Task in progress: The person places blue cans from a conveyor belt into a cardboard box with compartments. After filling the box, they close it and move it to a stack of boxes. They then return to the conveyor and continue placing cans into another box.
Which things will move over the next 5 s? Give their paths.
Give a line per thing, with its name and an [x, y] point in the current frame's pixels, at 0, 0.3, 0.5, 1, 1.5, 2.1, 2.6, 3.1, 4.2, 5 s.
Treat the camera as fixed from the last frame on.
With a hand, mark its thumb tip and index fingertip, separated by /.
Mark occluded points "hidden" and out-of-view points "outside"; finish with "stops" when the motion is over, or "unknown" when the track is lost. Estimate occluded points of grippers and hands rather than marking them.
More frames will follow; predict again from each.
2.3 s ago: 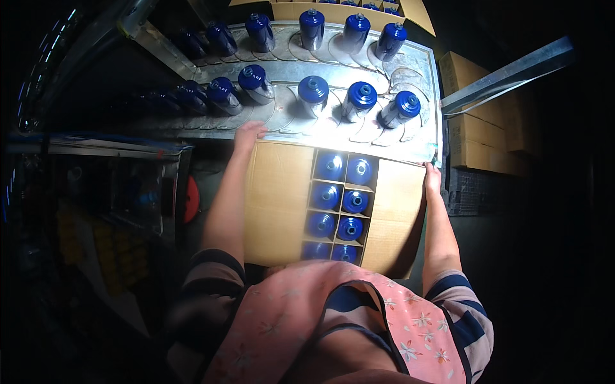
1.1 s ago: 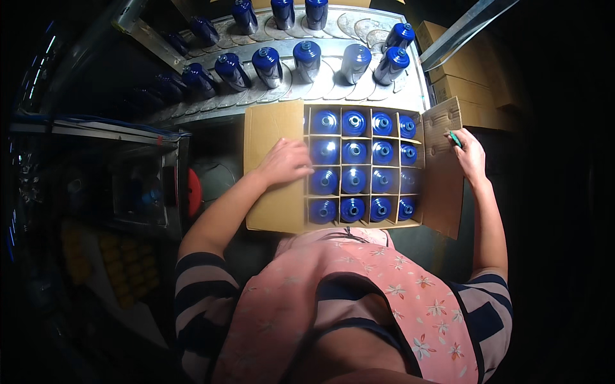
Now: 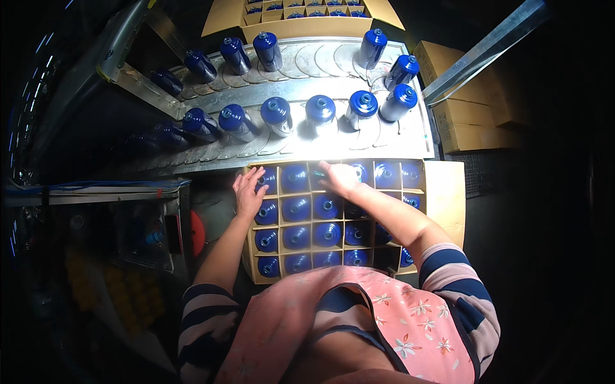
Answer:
cardboard box with dividers: [338, 221] [338, 221] [338, 221] [338, 221] [334, 219] [343, 227] [344, 224] [346, 205] [348, 219] [344, 216]
green utility knife: [320, 174] [378, 131] [392, 17] [287, 24] [451, 156] [437, 200] [439, 196] [445, 185] hidden [436, 212]
blue bottle: [329, 177] [334, 154] [318, 41] [283, 42] [216, 42] [216, 42] [216, 42] [216, 42] hidden hidden
blue bottle: [266, 179] [266, 179] [262, 181] [177, 116] [233, 52] [218, 54] [178, 66] [178, 66] hidden hidden
left hand: [266, 188]/[264, 172] [261, 187]/[259, 174] [260, 186]/[258, 176] [142, 143]/[131, 126] [232, 44]/[226, 38] [216, 46]/[209, 42] [211, 88]/[211, 80] [263, 106]/[256, 92] [275, 270]/[271, 268] [263, 268]/[262, 268]
right hand: [321, 184]/[323, 168] [353, 143]/[355, 134] [359, 29]/[362, 23] [278, 31]/[284, 27] [441, 154]/[440, 149] [438, 193]/[436, 191] [437, 196]/[437, 189] [444, 185]/[443, 178] [448, 200]/[448, 195] [434, 211]/[439, 202]

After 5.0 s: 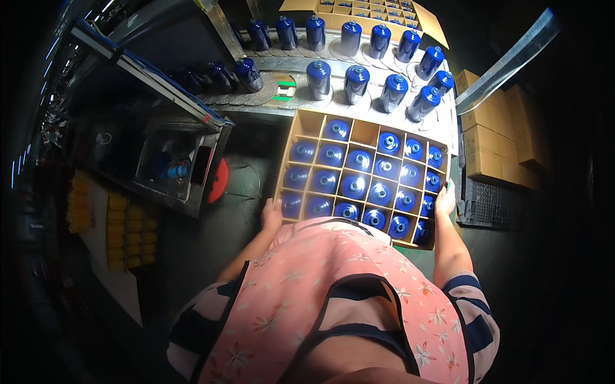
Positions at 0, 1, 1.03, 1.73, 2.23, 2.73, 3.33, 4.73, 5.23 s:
cardboard box with dividers: [363, 178] [359, 171] [358, 171] [355, 172] [352, 169] [341, 163] [351, 165] [354, 161] [356, 157]
green utility knife: [447, 186] [448, 182] [449, 181] hidden hidden hidden [436, 182] [437, 185] [428, 193]
blue bottle: [429, 205] [429, 205] [429, 205] [429, 205] [429, 205] [429, 205] [429, 205] [429, 205] [422, 193]
blue bottle: hidden hidden hidden hidden hidden hidden [257, 62] [313, 52] [319, 46]
left hand: [279, 200]/[277, 202] [271, 155]/[269, 146] [259, 153]/[256, 144] [204, 157]/[190, 150] [209, 155]/[197, 149] [287, 157]/[290, 146] [281, 89]/[276, 76] [310, 66]/[308, 54] [310, 63]/[306, 53]
right hand: [445, 184]/[450, 178] [446, 180]/[450, 175] [446, 180]/[450, 175] [444, 190]/[452, 182] [441, 187]/[449, 179] [443, 185]/[448, 182] [434, 182]/[439, 181] [434, 182]/[443, 177] [421, 192]/[428, 185]

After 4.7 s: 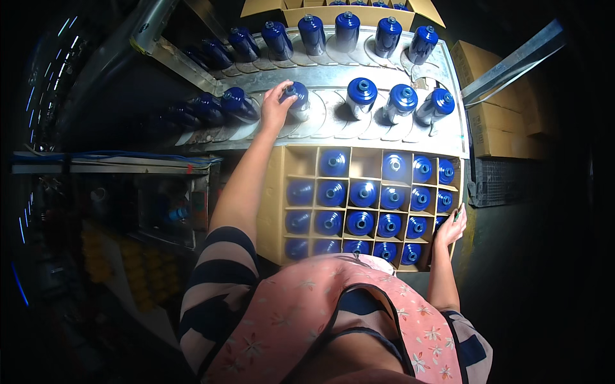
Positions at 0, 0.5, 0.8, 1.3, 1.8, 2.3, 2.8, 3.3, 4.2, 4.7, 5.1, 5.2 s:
green utility knife: [457, 213] [448, 227] [449, 224] [489, 140] [427, 101] [453, 105] [464, 190] [464, 189] [458, 188] [451, 189] [388, 56] [357, 52]
blue bottle: [441, 227] [443, 225] [443, 222] [434, 134] [397, 107] [407, 113] [432, 109] stops
blue bottle: [297, 100] [297, 99] [375, 33] stops
left hand: [296, 97]/[291, 82] [295, 93]/[287, 80] [276, 142]/[269, 127] [294, 183]/[279, 164] [313, 202]/[313, 191] [313, 202]/[313, 190] [304, 199]/[302, 186] [304, 197]/[302, 185] [300, 195]/[299, 186] stops
right hand: [455, 211]/[464, 204] [441, 227]/[449, 218] [438, 223]/[445, 219] [463, 136]/[469, 124] [414, 101]/[416, 96] [441, 102]/[446, 97] [462, 185]/[468, 175] [460, 190]/[467, 179] [460, 183]/[462, 177] [461, 175]/[460, 169] [412, 53]/[409, 52] [371, 50]/[373, 50]

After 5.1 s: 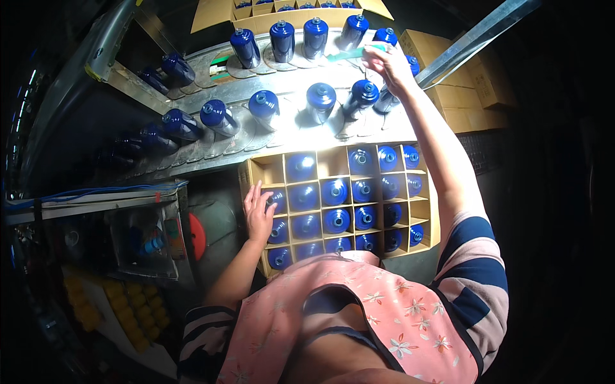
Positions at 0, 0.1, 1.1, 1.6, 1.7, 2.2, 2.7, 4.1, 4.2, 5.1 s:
cardboard box with dividers: [342, 205] [342, 205] [342, 205] [342, 205] [342, 205] [342, 205] [343, 200] [337, 201] [334, 205] [357, 207]
green utility knife: [348, 55] [315, 53] [314, 73] [325, 77] stops
left hand: [273, 206]/[271, 196] [274, 205]/[271, 195] [280, 204]/[277, 195] [288, 206]/[285, 196] [290, 205]/[287, 194] [271, 197]/[266, 183] [277, 104]/[270, 91] [260, 125]/[257, 111] [244, 146]/[239, 134] [271, 209]/[269, 195]
right hand: [372, 49]/[368, 49] [329, 50]/[330, 50] [329, 69]/[332, 71] [356, 57]/[354, 56] [379, 59]/[374, 55] [425, 175]/[423, 168] [428, 208]/[428, 206] [419, 204]/[420, 201] [417, 208]/[418, 203] [376, 169]/[381, 155]

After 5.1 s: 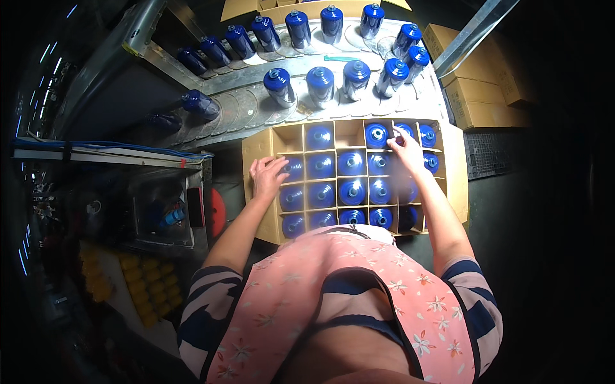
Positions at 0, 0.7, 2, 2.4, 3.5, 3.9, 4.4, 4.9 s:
blue bottle: [290, 168] [284, 95] [275, 81] [293, 74] stops
blue bottle: [377, 135] [384, 133] [388, 134] [400, 112] [320, 64] stops
blue bottle: [319, 136] [319, 136] [319, 136] [319, 136] [300, 142] [297, 150] [309, 116] [298, 72]
blue bottle: [291, 198] [291, 198] [291, 198] [291, 198] [274, 203] [266, 211] [223, 92] [262, 83]
left hand: [288, 176]/[286, 162] [263, 102]/[259, 87] [264, 83]/[256, 77] [280, 126]/[276, 115] [273, 204]/[274, 190] [264, 214]/[262, 199] [218, 88]/[211, 80] [262, 84]/[255, 73]
right hand: [389, 143]/[394, 131] [382, 138]/[386, 125] [386, 142]/[390, 132] [409, 120]/[411, 110] [304, 150]/[304, 137] [303, 155]/[305, 144] [332, 124]/[334, 109] [296, 72]/[301, 68]

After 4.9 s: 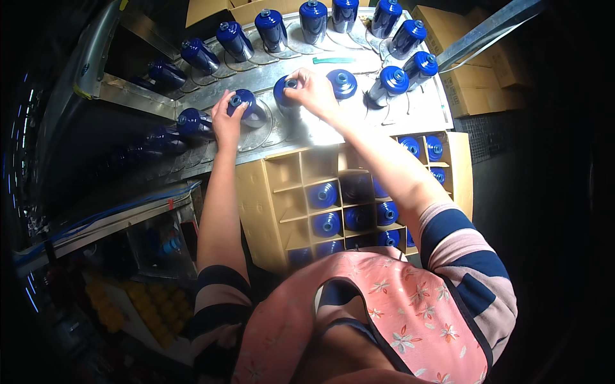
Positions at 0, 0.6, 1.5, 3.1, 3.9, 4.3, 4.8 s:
cardboard box with dividers: [359, 204] [359, 204] [359, 204] [359, 204] [367, 196] stops
blue bottle: [290, 94] [427, 64] stops
blue bottle: [246, 108] [283, 86] [430, 86] stops
left hand: [245, 105]/[234, 93] [274, 86]/[261, 72] [267, 220]/[257, 209] [304, 193]/[278, 182] [302, 211]/[295, 208] [293, 210]/[285, 206] [285, 209]/[276, 202]
right hand: [286, 91]/[291, 83] [422, 138]/[424, 129] [444, 162]/[451, 155] [452, 148]/[456, 140] [461, 188]/[461, 186] [454, 186]/[458, 186] [450, 185]/[454, 187]

